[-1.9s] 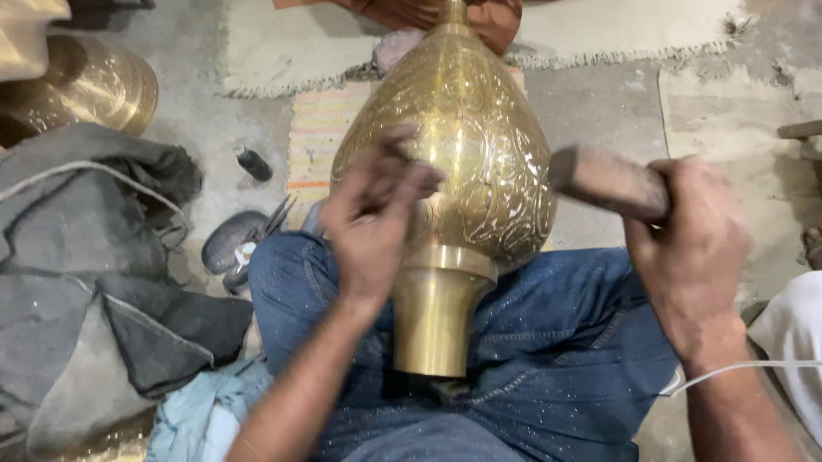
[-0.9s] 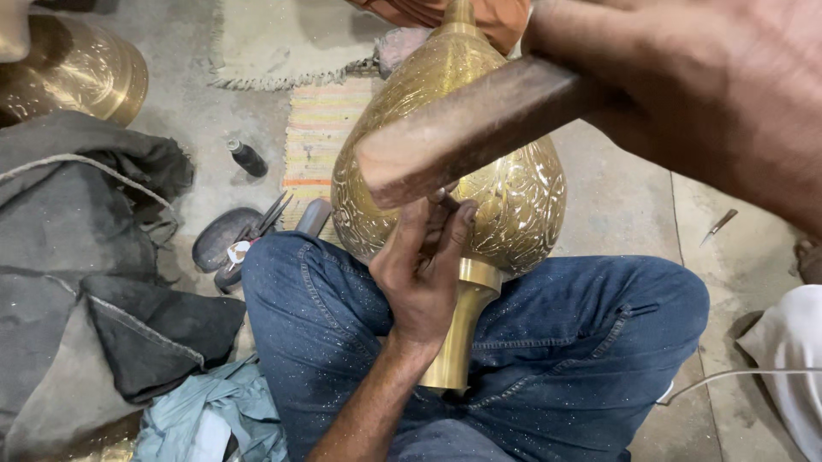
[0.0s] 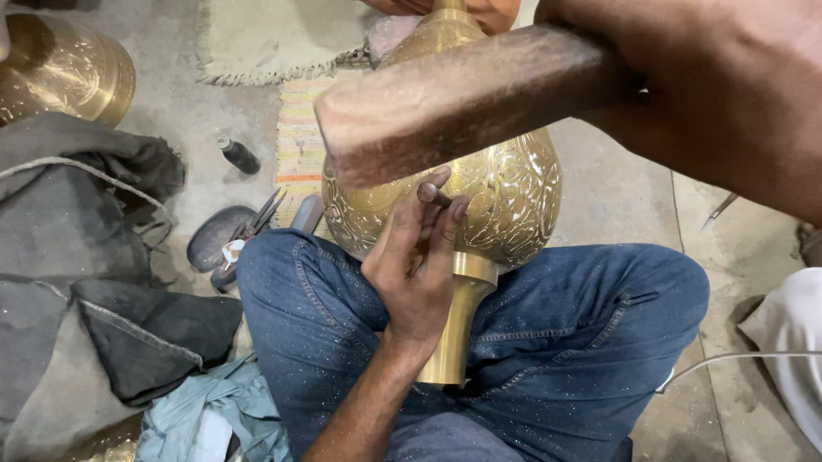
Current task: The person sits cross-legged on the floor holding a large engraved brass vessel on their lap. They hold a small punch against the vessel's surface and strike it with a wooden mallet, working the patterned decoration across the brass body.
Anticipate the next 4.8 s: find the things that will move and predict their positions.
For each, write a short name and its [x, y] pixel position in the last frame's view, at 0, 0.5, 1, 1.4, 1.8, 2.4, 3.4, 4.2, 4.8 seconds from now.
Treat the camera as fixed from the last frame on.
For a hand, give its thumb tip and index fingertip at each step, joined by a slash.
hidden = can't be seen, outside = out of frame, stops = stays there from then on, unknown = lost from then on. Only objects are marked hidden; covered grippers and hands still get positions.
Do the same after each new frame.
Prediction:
wooden mallet stick: [501, 92] [502, 78] [491, 86] [498, 123] [515, 142] [505, 106] [498, 126] [520, 156] [495, 149]
left hand: [449, 207]/[430, 175] [457, 210]/[437, 183] [452, 209]/[431, 183] [454, 209]/[434, 182] [454, 213]/[439, 200] [453, 212]/[435, 187] [451, 218]/[435, 197] [451, 224]/[436, 205] [447, 226]/[435, 220]
right hand: [557, 104]/[546, 50] [541, 91]/[533, 56] [550, 92]/[550, 61] [550, 64]/[538, 51] [577, 100]/[587, 84] [534, 108]/[519, 44] [583, 127]/[587, 104] [576, 119]/[590, 102] [589, 134]/[586, 101]

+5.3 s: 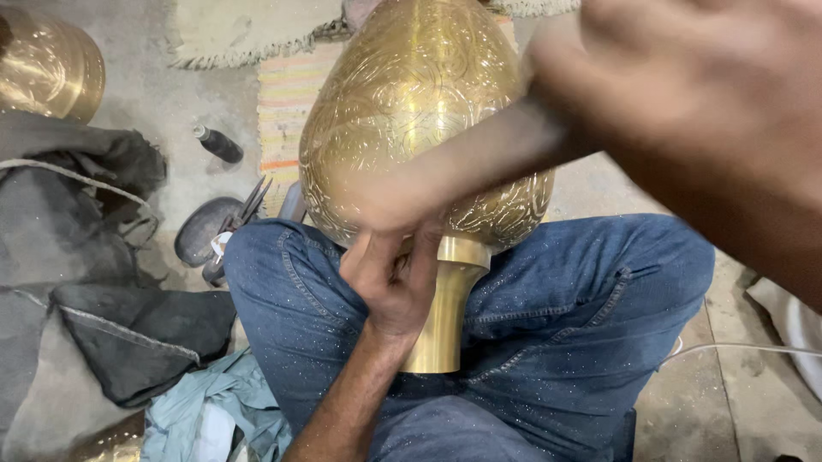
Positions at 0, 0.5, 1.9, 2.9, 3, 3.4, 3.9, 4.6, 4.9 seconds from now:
small metal punch: hidden hidden [455, 151] [477, 150] [475, 158] [472, 159] [474, 156] [478, 154] [482, 139]
wooden mallet stick: [495, 151] [507, 146] [550, 80] [609, 87] [599, 121] [591, 115] [588, 113] [589, 113] [601, 84]
left hand: [440, 212]/[421, 202] [438, 218]/[425, 206] [456, 184]/[451, 140] [467, 188]/[467, 156] [467, 188]/[470, 151] [467, 183]/[472, 143] [471, 189]/[479, 143] [472, 180]/[473, 148] [466, 179]/[471, 142]
right hand: [589, 100]/[587, 76] [559, 109]/[564, 71] [526, 153]/[570, 99] [610, 134]/[619, 99] [618, 125]/[643, 94] [615, 129]/[645, 98] [624, 132]/[642, 102] [620, 130]/[635, 96] [618, 123]/[639, 80]

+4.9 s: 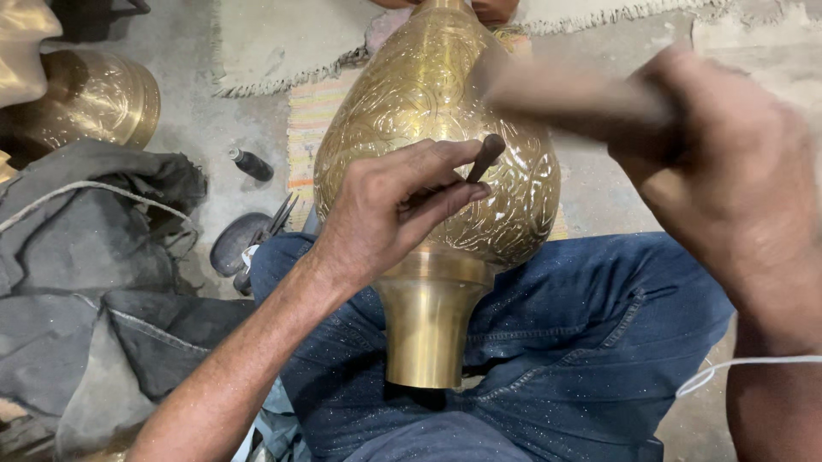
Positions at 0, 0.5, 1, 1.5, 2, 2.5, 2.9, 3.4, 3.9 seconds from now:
wooden mallet stick: [601, 105] [654, 65] [654, 61] [661, 61] [585, 121] [663, 61] [597, 93] [647, 84] [588, 123]
left hand: [469, 198]/[474, 163] [473, 201]/[480, 157] [475, 194]/[482, 150] [473, 194]/[478, 150] [471, 193]/[476, 155] [472, 188]/[476, 143] [470, 194]/[474, 152] [473, 191]/[478, 150] [473, 197]/[475, 161]
right hand: [621, 142]/[638, 101] [593, 112]/[635, 75] [602, 116]/[633, 72] [599, 113]/[629, 73] [627, 132]/[647, 109] [604, 133]/[628, 116] [620, 125]/[636, 76] [606, 117]/[633, 106] [621, 158]/[637, 122]

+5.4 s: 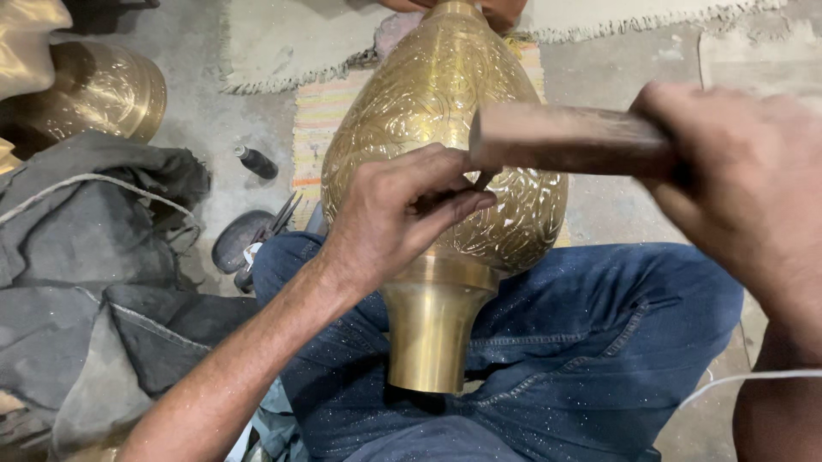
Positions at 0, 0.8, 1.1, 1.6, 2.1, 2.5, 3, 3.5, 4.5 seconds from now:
small metal punch: [484, 180] [495, 146] [495, 148] [496, 168] [486, 163] [496, 144] [496, 157] [490, 157] [488, 157]
wooden mallet stick: [604, 144] [651, 81] [679, 68] [634, 87] [600, 131] [661, 70] [590, 114] [636, 88] [598, 116]
left hand: [476, 202]/[480, 173] [479, 189]/[484, 148] [481, 190]/[486, 151] [477, 209]/[483, 173] [483, 188]/[486, 148] [482, 190]/[484, 152] [482, 200]/[486, 168] [474, 192]/[482, 150] [484, 190]/[487, 151]
right hand: [631, 160]/[648, 133] [620, 112]/[657, 89] [611, 128]/[634, 120] [614, 134]/[635, 104] [630, 159]/[647, 123] [609, 136]/[638, 97] [626, 141]/[641, 122] [621, 129]/[662, 97] [627, 147]/[641, 116]

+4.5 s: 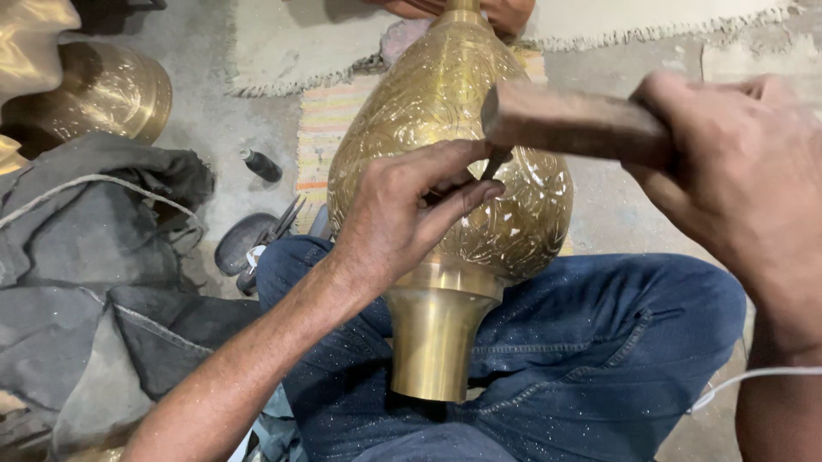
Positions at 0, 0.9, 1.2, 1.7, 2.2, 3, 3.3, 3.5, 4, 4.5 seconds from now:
small metal punch: [493, 166] [500, 183] [494, 165] [498, 162] [499, 181] [480, 181] [471, 192] [464, 190] [269, 218] [291, 204]
wooden mallet stick: [604, 127] [617, 118] [714, 75] [673, 83] [662, 122] [583, 137] [576, 156] [600, 115] [684, 145] [663, 138]
left hand: [489, 199]/[493, 159] [483, 226]/[490, 186] [480, 206]/[487, 158] [486, 203]/[489, 159] [485, 220]/[487, 192] [471, 217]/[475, 178] [468, 217]/[472, 176] [446, 212]/[451, 189] [278, 211]/[264, 202] [301, 202]/[289, 192]
right hand: [632, 158]/[646, 128] [608, 155]/[626, 122] [649, 126]/[696, 89] [607, 151]/[632, 135] [633, 155]/[655, 127] [608, 173]/[610, 141] [619, 166]/[631, 132] [615, 159]/[645, 131] [625, 170]/[639, 177] [614, 162]/[633, 158]

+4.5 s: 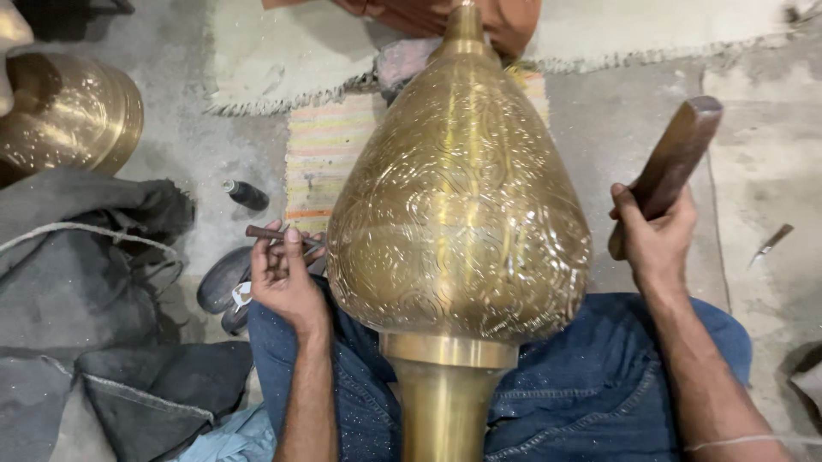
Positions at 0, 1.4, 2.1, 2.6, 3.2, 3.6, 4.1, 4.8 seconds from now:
large engraved brass vessel: [459, 225] [455, 236] [451, 237] stops
small metal punch: [280, 236] [425, 273] [423, 272] [418, 269] [413, 268] [407, 274] [417, 276] [411, 274]
wooden mallet stick: [668, 169] [592, 169] [596, 201] [473, 197] [407, 198] [397, 218] [456, 230] [393, 191]
left hand: [291, 235]/[277, 222] [435, 281]/[406, 255] [442, 277]/[419, 253] [439, 270]/[424, 262] [440, 272]/[418, 259] [437, 277]/[412, 253] [437, 275]/[415, 260] [437, 277]/[420, 264]
right hand: [617, 191]/[636, 187] [595, 225]/[621, 169] [614, 208]/[624, 183] [522, 166]/[527, 133] [485, 178]/[485, 135] [461, 213]/[479, 161] [509, 164]/[503, 151] [505, 153]/[499, 128]

